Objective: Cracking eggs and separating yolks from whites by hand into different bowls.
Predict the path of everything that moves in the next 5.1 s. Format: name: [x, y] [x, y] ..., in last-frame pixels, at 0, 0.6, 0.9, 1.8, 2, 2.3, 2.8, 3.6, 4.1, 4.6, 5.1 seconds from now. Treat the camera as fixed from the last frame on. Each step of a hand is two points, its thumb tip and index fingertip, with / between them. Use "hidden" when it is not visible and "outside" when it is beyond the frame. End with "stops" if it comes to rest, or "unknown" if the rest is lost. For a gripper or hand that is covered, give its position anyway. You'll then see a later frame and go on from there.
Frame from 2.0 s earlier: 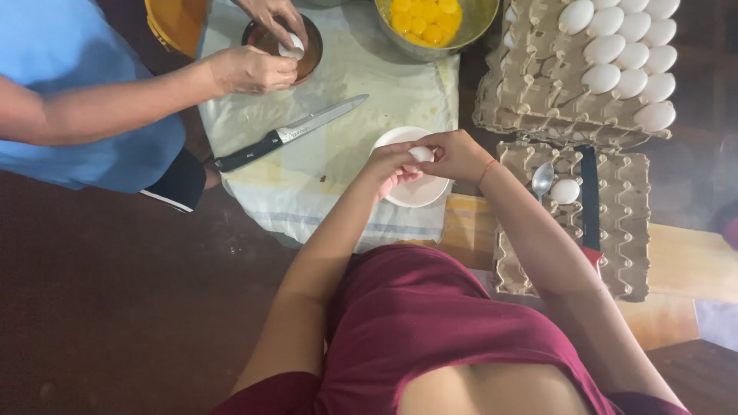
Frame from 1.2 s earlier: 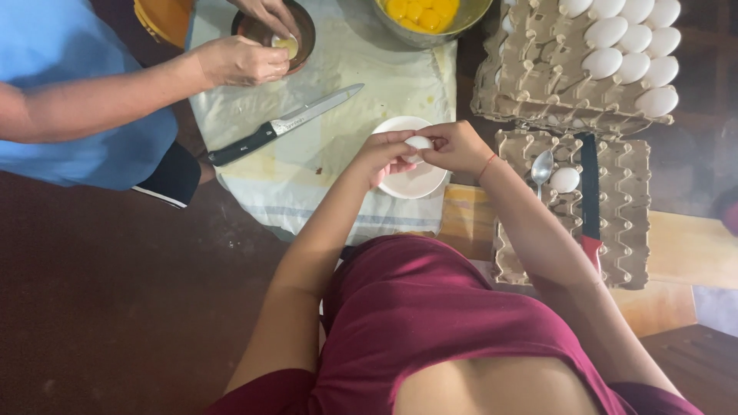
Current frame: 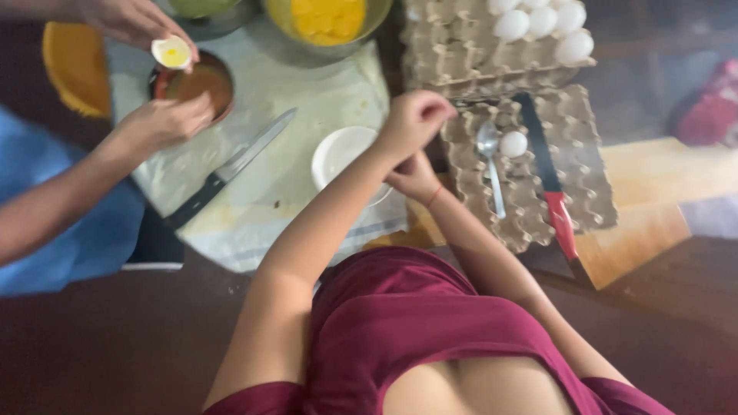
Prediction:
white egg (cracked shell): hidden hidden [382, 154] [363, 153] [363, 154] [360, 155] [357, 155] [360, 152] [361, 151] [365, 146] [356, 143]
left hand: [452, 110]/[454, 109] [480, 144]/[477, 140] [411, 101]/[414, 89] [362, 159]/[358, 142] [363, 159]/[357, 143] [361, 158]/[356, 142] [357, 160]/[353, 143] [364, 157]/[357, 141] [359, 159]/[354, 140] [358, 156]/[355, 141] [356, 144]/[344, 134]
right hand: [377, 175]/[382, 145] [402, 161]/[408, 141] [382, 159]/[385, 144] [367, 160]/[358, 148] [367, 160]/[356, 147] [366, 161]/[354, 147] [365, 163]/[352, 147] [365, 161]/[355, 147] [365, 161]/[354, 143] [366, 154]/[359, 138] [359, 151]/[351, 135]

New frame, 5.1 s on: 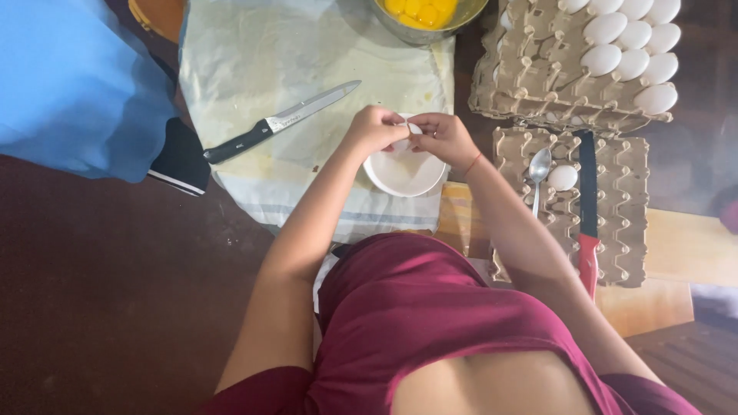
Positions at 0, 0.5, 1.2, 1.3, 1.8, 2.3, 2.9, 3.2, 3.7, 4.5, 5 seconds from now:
white egg (cracked shell): [412, 131] [408, 139] [412, 140] [412, 140] [412, 141] [414, 139] [415, 140] [415, 142] [416, 146] [423, 151] [424, 154]
empty white eggshell half: hidden hidden hidden hidden hidden hidden hidden [415, 134] [403, 130] [423, 114] [423, 106]
left hand: [413, 133]/[402, 120] [415, 131]/[411, 128] [417, 127]/[416, 132] [417, 128]/[416, 132] [420, 130]/[420, 133] [421, 129]/[421, 133] [421, 132]/[421, 132] [421, 129]/[421, 132] [410, 120]/[415, 119] [428, 132]/[434, 105] [431, 109]/[423, 88]
right hand: [412, 140]/[408, 122] [414, 136]/[411, 119] [421, 137]/[413, 124] [421, 138]/[413, 124] [422, 140]/[412, 123] [422, 141]/[414, 123] [423, 142]/[413, 123] [424, 147]/[414, 126] [427, 153]/[416, 132] [434, 158]/[425, 138] [435, 162]/[428, 139]

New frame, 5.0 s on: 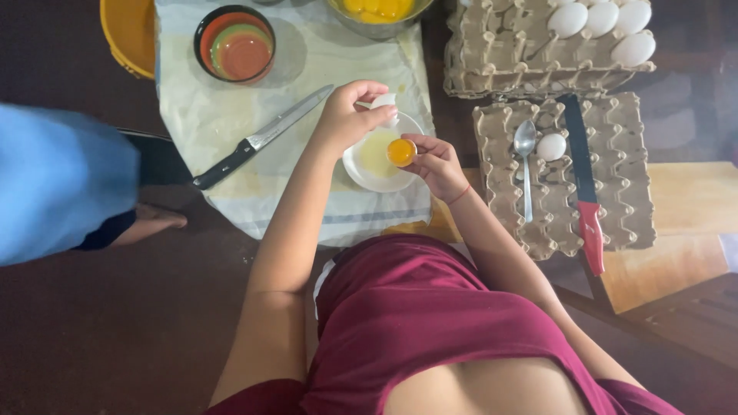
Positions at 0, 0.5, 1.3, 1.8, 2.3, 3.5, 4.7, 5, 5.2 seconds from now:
white egg (cracked shell): [402, 152] [403, 148] [403, 141] [394, 137] [388, 132] [410, 123] [504, 133] [572, 168] [574, 160]
empty white eggshell half: [384, 108] [512, 130] [550, 172] stops
egg yolk: [400, 151] [400, 147] [399, 141] [386, 141] [373, 145] [367, 147] stops
left hand: [394, 110]/[385, 89] [514, 127]/[526, 109] [395, 120]/[407, 119] [371, 124]/[383, 119] [362, 131]/[375, 123] [354, 131]/[369, 127] stops
right hand: [414, 158]/[404, 137] [399, 160]/[398, 154] [403, 151]/[397, 128] [397, 142]/[390, 121] [393, 140]/[388, 121] [407, 137]/[414, 116] [511, 141]/[524, 125] [561, 173]/[584, 161] [560, 166]/[581, 158]

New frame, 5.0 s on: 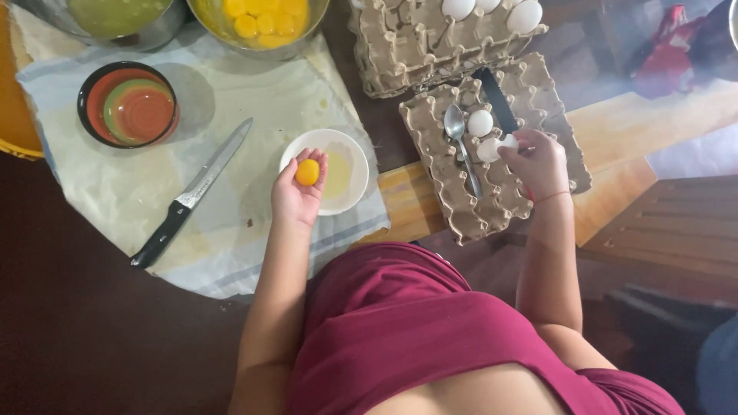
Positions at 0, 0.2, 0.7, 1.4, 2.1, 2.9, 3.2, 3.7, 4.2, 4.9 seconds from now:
white egg (cracked shell): [507, 144] [508, 137] [483, 122] [491, 147] stops
egg yolk: [307, 172] [308, 172] [313, 172] [323, 168] [346, 158] [316, 84] outside [268, 33] hidden hidden
left hand: [294, 159]/[307, 152] [294, 159]/[308, 151] [300, 159]/[311, 151] [307, 153]/[312, 150] [298, 161]/[306, 154] [307, 171]/[308, 160] [314, 171]/[318, 165] [308, 165]/[314, 157] [329, 175]/[324, 170] [317, 184]/[317, 179]
right hand: [499, 149]/[516, 132] [496, 144]/[512, 131] [462, 127]/[476, 104] [336, 145]/[316, 146] [349, 138]/[329, 142] [309, 61]/[297, 70] outside [258, 18]/[264, 11] outside [454, 18]/outside

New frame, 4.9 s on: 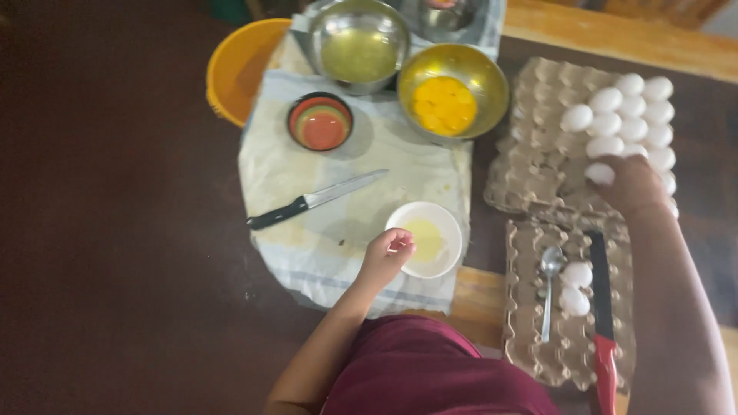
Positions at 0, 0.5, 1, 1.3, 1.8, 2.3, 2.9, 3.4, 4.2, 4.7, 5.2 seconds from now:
white egg: [601, 174] [580, 168] [432, 235] [430, 236] [429, 239] [429, 239] [431, 239] [434, 242] [431, 243] [433, 245] [430, 237]
metal spoon: [548, 288] [548, 288] [548, 288] [549, 284] [550, 280] [460, 263] [472, 248] [474, 251] [553, 290] [545, 289] [545, 289]
left hand: [412, 246]/[413, 242] [422, 229]/[415, 240] [418, 222]/[427, 221] [421, 226]/[428, 224] [421, 226]/[428, 222] [426, 232]/[428, 225] [429, 235]/[431, 226] [432, 240]/[433, 227] stops
right hand: [590, 183]/[595, 160] [569, 180]/[587, 158] [431, 256]/[448, 219] [544, 299]/[547, 293] [546, 291]/[545, 286] [470, 281]/[466, 271] [478, 273]/[476, 253] [477, 274]/[476, 254] [551, 311]/[555, 295] [459, 275]/[481, 246] [431, 247]/[430, 227]

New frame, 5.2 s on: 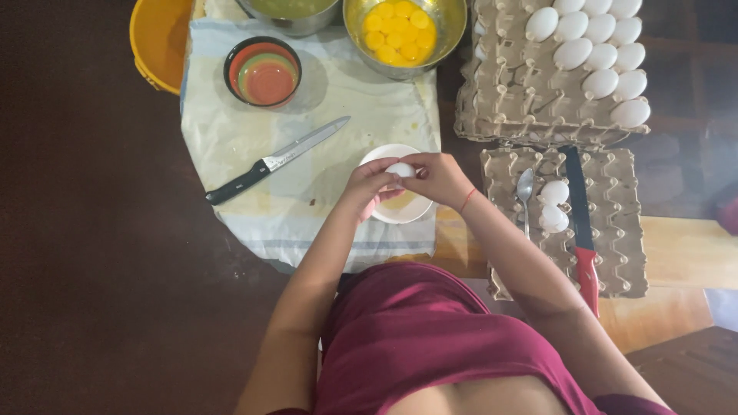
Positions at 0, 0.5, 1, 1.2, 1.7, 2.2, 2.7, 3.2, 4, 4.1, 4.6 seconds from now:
left hand: [399, 178]/[398, 161] [400, 174]/[402, 157] [401, 173]/[404, 157] [403, 170]/[407, 151] [404, 172]/[407, 152] [404, 175]/[408, 154] [401, 175]/[404, 151] [400, 171]/[403, 150] [406, 166]/[404, 155] [411, 167]/[403, 163] [418, 161]/[410, 159]
right hand: [402, 183]/[398, 162] [407, 179]/[402, 159] [409, 176]/[402, 157] [411, 175]/[404, 152] [409, 175]/[400, 154] [409, 175]/[402, 155] [408, 178]/[398, 155] [406, 173]/[399, 150] [401, 168]/[398, 152] [404, 169]/[400, 154] [417, 169]/[413, 158]

